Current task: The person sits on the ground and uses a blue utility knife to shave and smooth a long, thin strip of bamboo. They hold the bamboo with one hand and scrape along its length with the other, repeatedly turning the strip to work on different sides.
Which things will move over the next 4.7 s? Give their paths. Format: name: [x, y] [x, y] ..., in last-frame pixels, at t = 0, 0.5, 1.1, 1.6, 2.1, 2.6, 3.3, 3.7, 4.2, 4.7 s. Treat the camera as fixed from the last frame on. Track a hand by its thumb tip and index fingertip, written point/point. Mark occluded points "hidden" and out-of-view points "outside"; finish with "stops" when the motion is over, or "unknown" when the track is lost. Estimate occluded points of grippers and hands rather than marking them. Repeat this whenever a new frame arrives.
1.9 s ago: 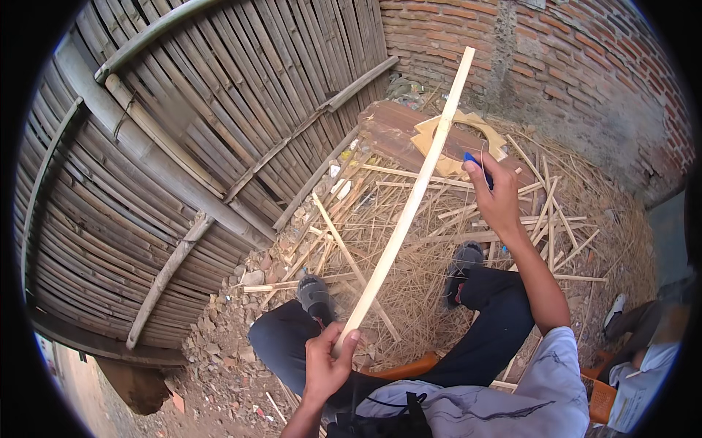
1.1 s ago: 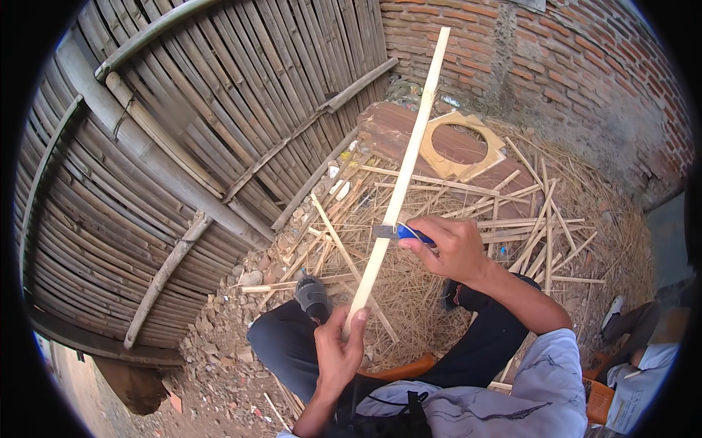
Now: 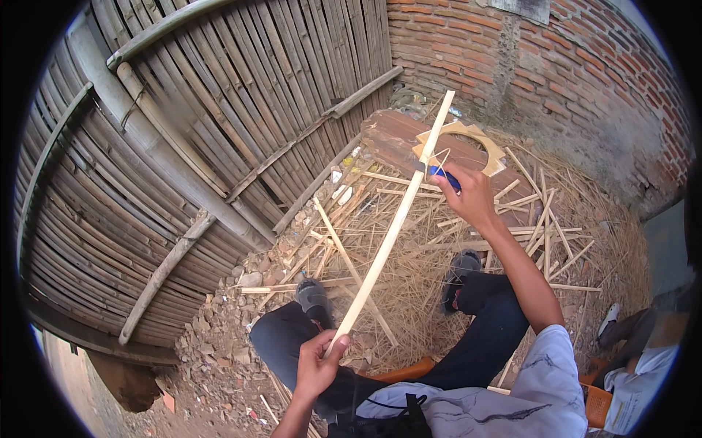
long pale bamboo strip: [395, 228] [396, 230] [379, 238] [388, 242] [386, 251] [220, 194] [210, 194] [350, 228] [364, 239] [367, 237]
blue utility knife: [442, 175] [447, 173] [460, 177] [465, 179] [472, 175] [500, 163] [453, 193] [422, 224] [471, 190] [506, 170]
left hand: [345, 336]/[350, 340] [336, 343]/[344, 351] [325, 336]/[323, 336] [331, 340]/[328, 341] [328, 341]/[327, 342] [205, 288]/[205, 290] [238, 197]/[254, 189] [335, 235]/[344, 222] [396, 267]/[395, 250] [280, 315]/[256, 291]
right hand: [433, 177]/[439, 172] [442, 170]/[447, 167] [431, 185]/[437, 169] [436, 180]/[439, 177] [459, 173]/[453, 178] [483, 156]/[478, 158] [433, 197]/[431, 187] [405, 234]/[411, 194] [452, 176]/[439, 187] [496, 151]/[479, 159]

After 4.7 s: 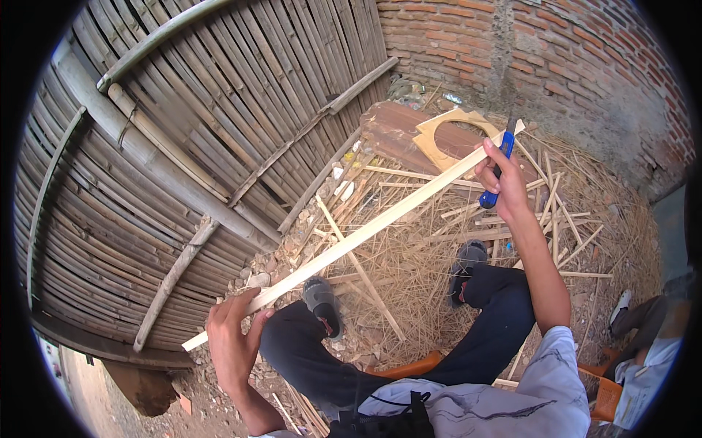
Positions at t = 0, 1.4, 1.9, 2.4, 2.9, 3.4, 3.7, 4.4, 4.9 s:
long pale bamboo strip: [356, 238] [394, 200] [393, 195] [401, 207] [383, 208] [390, 193] [385, 188] [399, 192] [398, 194]
blue utility knife: [502, 159] [396, 264] [399, 253] [453, 170] [441, 201] [391, 271] [401, 248] [397, 260] [407, 233]
left hand: [276, 317]/[253, 295] [371, 293]/[362, 277] [365, 298]/[359, 284] [355, 321]/[353, 311] [350, 315]/[347, 308] [369, 298]/[363, 286] [369, 299]/[364, 291] stops
right hand: [490, 140]/[474, 149] [388, 278]/[395, 255] [392, 265]/[400, 247] [441, 173]/[448, 168] [429, 204]/[432, 199] [382, 284]/[391, 265] [391, 260]/[402, 243] [387, 273]/[395, 254] [398, 246]/[406, 230]

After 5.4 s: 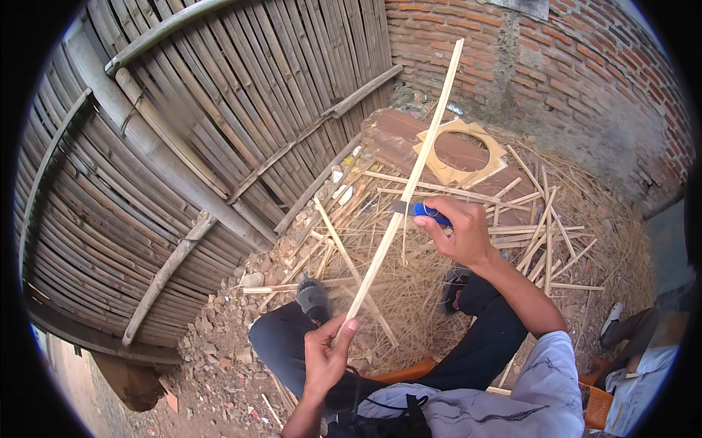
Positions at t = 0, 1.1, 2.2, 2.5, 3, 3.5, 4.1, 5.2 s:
long pale bamboo strip: [403, 206] [328, 275] [370, 253] [394, 241] [395, 207] [399, 197] [401, 196] [395, 222]
blue utility knife: [426, 212] [474, 187] [442, 206] [450, 188] [421, 239] [394, 278] [419, 231] [448, 179]
left hand: [353, 322]/[357, 313] [296, 357]/[291, 353] [333, 340]/[330, 338] [343, 336]/[337, 334] [357, 307]/[355, 306] [369, 301]/[366, 300] [367, 311]/[367, 315] [348, 340]/[344, 356]
right hand: [416, 217]/[425, 204] [467, 193]/[478, 192] [429, 218]/[423, 206] [425, 193]/[421, 194] [410, 247]/[414, 233] [385, 291]/[393, 268] [407, 241]/[417, 225] [435, 181]/[441, 174]

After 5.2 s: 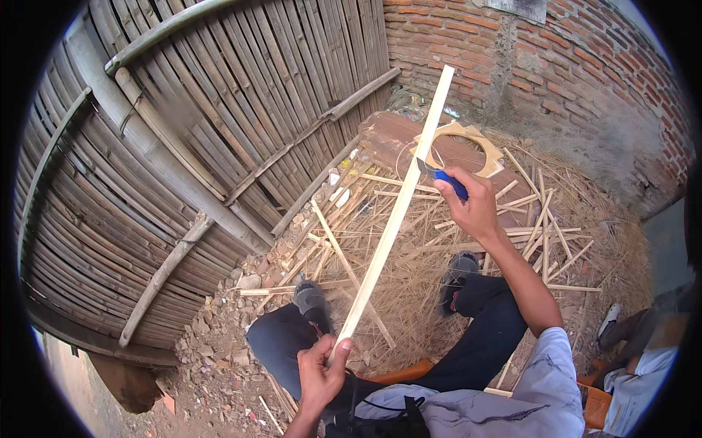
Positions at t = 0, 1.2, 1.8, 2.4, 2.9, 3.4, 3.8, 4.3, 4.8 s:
long pale bamboo strip: [394, 223] [365, 221] [396, 192] [389, 197] [392, 203] [388, 216] [391, 241] [387, 264] [367, 281]
blue utility knife: [448, 181] [429, 210] [387, 280] [389, 271] [406, 241] [414, 223] [445, 177] [466, 159] [468, 178]
left hand: [347, 340]/[343, 356] [335, 328]/[342, 329] [367, 308]/[364, 299] [366, 309]/[360, 300] [363, 318]/[363, 309] [355, 330]/[357, 324] [349, 352]/[352, 346] [337, 362]/[342, 358] [312, 357]/[310, 355]
right hand: [435, 182]/[440, 176] [418, 215]/[421, 211] [381, 294]/[387, 273] [381, 285]/[388, 264] [394, 257]/[403, 240] [405, 233]/[411, 218] [438, 175]/[441, 170] [457, 157]/[461, 157] [452, 189]/[453, 185]

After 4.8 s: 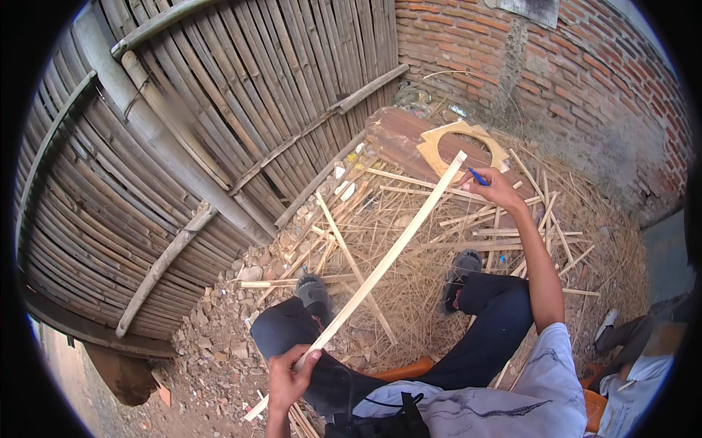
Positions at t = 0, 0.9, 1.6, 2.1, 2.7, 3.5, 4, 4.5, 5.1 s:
long pale bamboo strip: [375, 276] [361, 272] [359, 279] [359, 278] [333, 264] [356, 212] [396, 194] [398, 193] [386, 192]
blue utility knife: [477, 176] [487, 170] [476, 168] [471, 168] [484, 164] [434, 211] [403, 269] [393, 278] [386, 281]
left hand: [318, 352]/[315, 351] [299, 345]/[292, 343] [293, 349]/[288, 346] [297, 349]/[293, 345] [284, 345]/[279, 346] [326, 318]/[332, 317] [365, 304]/[379, 303] [374, 294]/[376, 288] [393, 288]/[372, 305]
right hand: [462, 187]/[462, 183] [476, 160]/[469, 157] [464, 174]/[468, 179] [461, 171]/[466, 177] [477, 166]/[473, 151] [434, 203]/[434, 197] [395, 282]/[399, 261] [386, 293]/[393, 271] [384, 298]/[388, 273]

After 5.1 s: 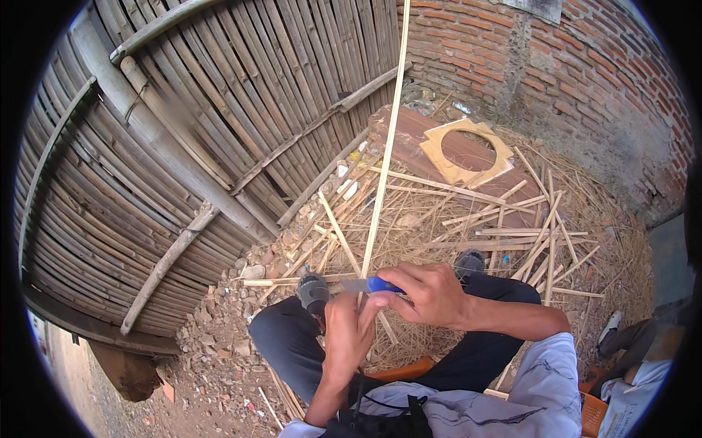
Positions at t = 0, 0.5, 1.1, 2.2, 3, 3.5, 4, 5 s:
long pale bamboo strip: [381, 194] [385, 193] [394, 205] [403, 251] [385, 267] [336, 281] [374, 256] [393, 249]
blue utility knife: [380, 285] [396, 261] [428, 214] [490, 148] [488, 153] [507, 155] [451, 188] [479, 178]
left hand: [387, 292]/[366, 307] [383, 293]/[372, 303] [363, 302]/[361, 286] [341, 347]/[345, 334] [321, 350]/[330, 343] [302, 349]/[300, 336] [343, 330]/[337, 308] [323, 341]/[323, 334]
right hand: [377, 301]/[381, 277] [393, 265]/[401, 246] [417, 222]/[424, 206] [481, 146]/[484, 143] [482, 147]/[486, 146] [498, 152]/[503, 154] [435, 189]/[433, 188] [464, 168]/[467, 160]

